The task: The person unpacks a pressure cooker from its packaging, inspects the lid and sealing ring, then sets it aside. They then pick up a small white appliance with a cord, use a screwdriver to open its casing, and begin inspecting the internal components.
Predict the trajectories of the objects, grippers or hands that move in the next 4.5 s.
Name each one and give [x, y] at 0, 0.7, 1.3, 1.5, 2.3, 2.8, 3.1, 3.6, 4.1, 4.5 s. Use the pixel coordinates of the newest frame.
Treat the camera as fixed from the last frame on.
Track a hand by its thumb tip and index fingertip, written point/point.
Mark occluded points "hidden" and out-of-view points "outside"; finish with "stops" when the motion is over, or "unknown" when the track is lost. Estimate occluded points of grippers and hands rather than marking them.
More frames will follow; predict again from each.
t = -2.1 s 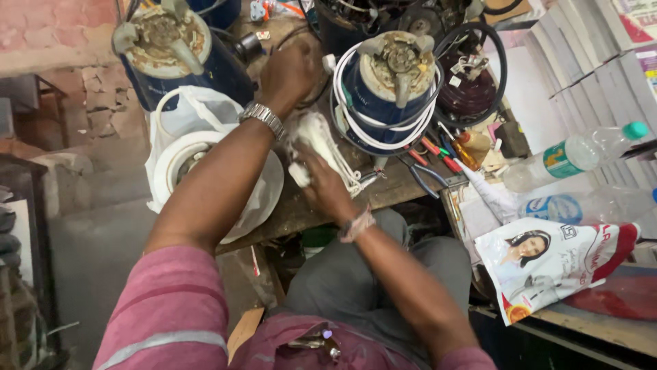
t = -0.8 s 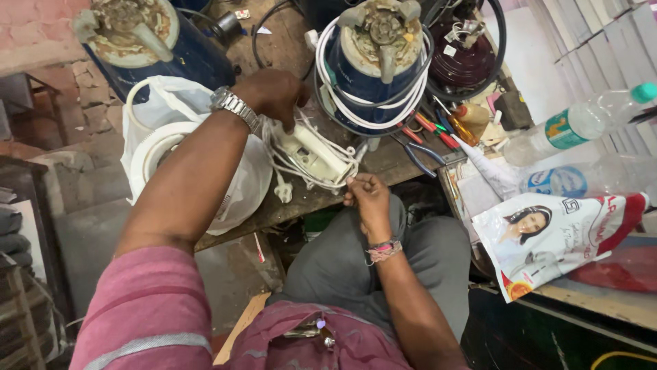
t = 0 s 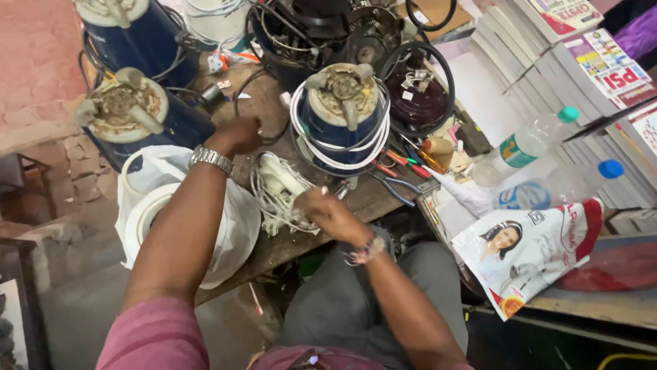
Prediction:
small white electric iron with cord: [283, 188] [288, 190] [289, 179] [292, 181] [290, 191] [298, 183] [294, 183] [291, 192] stops
left hand: [263, 142]/[266, 125] [259, 181]/[255, 176] [269, 150]/[262, 149] [271, 131]/[263, 125] [279, 141]/[288, 140] [280, 160]/[274, 164] [265, 141]/[262, 144] [269, 139]/[273, 143] [274, 132]/[272, 140] [269, 140]/[268, 144]
right hand: [306, 212]/[298, 205] [306, 246]/[302, 237] [293, 257]/[288, 241] [296, 254]/[291, 239] [333, 206]/[319, 189] [345, 225]/[337, 228] [316, 239]/[314, 235] [318, 238]/[322, 223] [307, 246]/[309, 229] [307, 248]/[308, 231]

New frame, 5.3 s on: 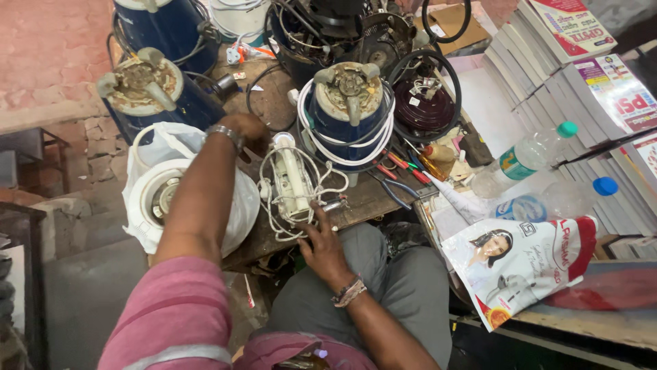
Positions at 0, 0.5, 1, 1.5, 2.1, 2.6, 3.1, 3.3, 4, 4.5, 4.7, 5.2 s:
small white electric iron with cord: [292, 182] [293, 184] [287, 196] [300, 193] [304, 199] [303, 199] [302, 200] [303, 200] [302, 200] [301, 201] [300, 201] [292, 186]
left hand: [269, 140]/[271, 149] [294, 134]/[289, 134] [329, 207]/[333, 211] [298, 166]/[279, 167] [285, 193]/[303, 183] [287, 192]/[302, 184] [291, 188]/[299, 189] [288, 189]/[296, 189] [288, 190]/[300, 183] [285, 189]/[296, 186] [283, 190]/[295, 179] [273, 173]/[286, 164]
right hand: [299, 241]/[299, 223] [302, 238]/[301, 221] [331, 228]/[340, 210] [397, 215]/[398, 207] [329, 271]/[318, 251] [347, 239]/[355, 230] [357, 214]/[357, 207] [372, 239]/[374, 233] [422, 191]/[418, 193] [412, 194]/[406, 183] [398, 197]/[398, 185] [408, 196]/[414, 187]

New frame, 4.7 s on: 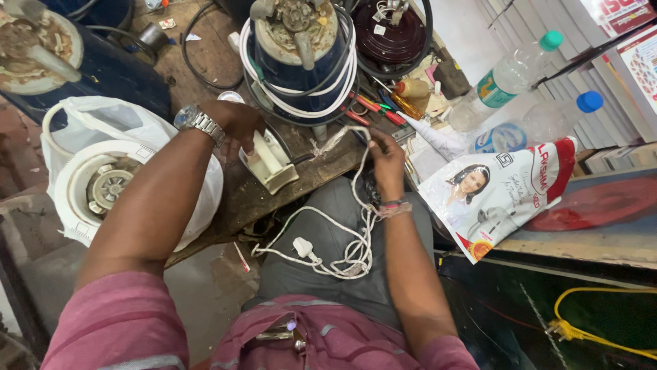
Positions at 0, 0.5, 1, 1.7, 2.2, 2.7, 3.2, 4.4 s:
small white electric iron with cord: [269, 161] [257, 146] [257, 145] [257, 147] [248, 136] [252, 142] [261, 133] [261, 133]
orange-handled screwdriver: [404, 105] [404, 105] [404, 105] [404, 105] [401, 103] [403, 136] [416, 168] [375, 154]
left hand: [247, 152]/[260, 138] [232, 136]/[245, 123] [247, 125]/[250, 119] [253, 129]/[258, 123] [259, 153]/[264, 148] [282, 164]/[272, 147] [279, 99]/[269, 110] [282, 103]/[256, 107]
right hand: [372, 141]/[371, 129] [383, 139]/[388, 128] [387, 116]/[385, 104] [386, 112]/[385, 103] [407, 111]/[414, 95] [401, 139]/[412, 129] [425, 175]/[466, 167] [382, 154]/[400, 151]

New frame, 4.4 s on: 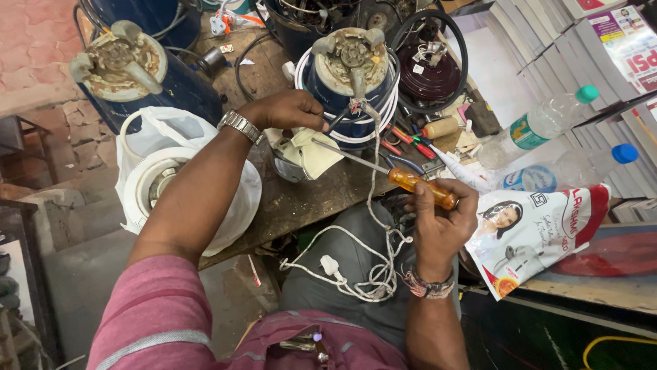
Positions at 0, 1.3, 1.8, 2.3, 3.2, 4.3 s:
small white electric iron with cord: [303, 154] [306, 166] [314, 176] [312, 182] [307, 192] [314, 192]
orange-handled screwdriver: [416, 185] [435, 192] [458, 155] [423, 140] [407, 136] [407, 136]
left hand: [326, 129]/[301, 130] [327, 147]/[309, 146] [336, 167]/[315, 160] [329, 172]/[316, 165] [328, 196]/[309, 181] [330, 196]/[316, 182]
right hand: [422, 185]/[439, 184] [437, 207]/[449, 190] [456, 161]/[461, 157] [428, 161]/[433, 154] [389, 147]/[396, 131] [383, 155]/[398, 133]

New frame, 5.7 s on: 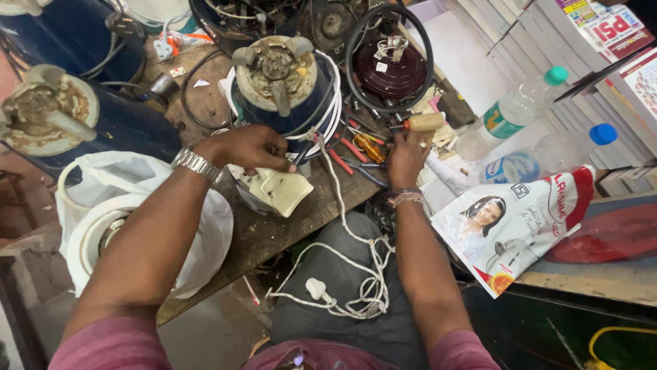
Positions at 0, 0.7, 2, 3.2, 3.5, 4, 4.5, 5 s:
small green-handled screwdriver: hidden [321, 195] [307, 194] [315, 197] [314, 196] [382, 147] [385, 132] [382, 136]
right hand: [393, 142]/[393, 133] [313, 182]/[318, 181] [307, 198]/[313, 174] [315, 195]/[314, 185] [318, 192]/[314, 184] [376, 159]/[375, 148] [391, 149]/[392, 134] [372, 156]/[377, 141]

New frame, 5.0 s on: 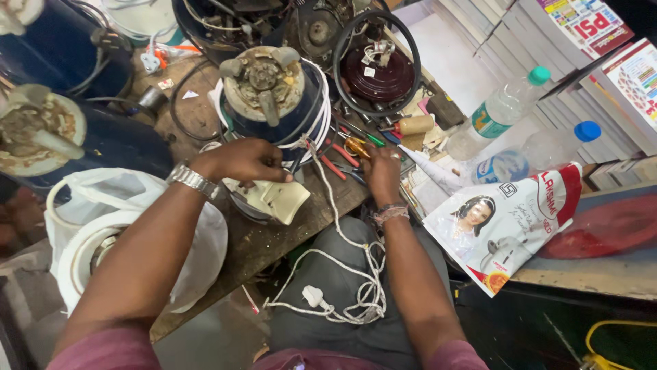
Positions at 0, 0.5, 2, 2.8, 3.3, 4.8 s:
small white electric iron with cord: [271, 198] [278, 221] [276, 219] [276, 219] [276, 219] [261, 191]
orange-handled screwdriver: [356, 147] [421, 149] [367, 170] [360, 192] [355, 192] [372, 229]
left hand: [290, 181]/[268, 182] [302, 223]/[291, 211] [318, 176]/[309, 176] [309, 185]/[299, 182] [320, 184]/[319, 171] [279, 168]/[262, 171]
right hand: [364, 160]/[369, 144] [451, 150]/[435, 150] [366, 178]/[371, 155] [353, 202]/[357, 184] [352, 199]/[358, 186] [391, 217]/[413, 211]

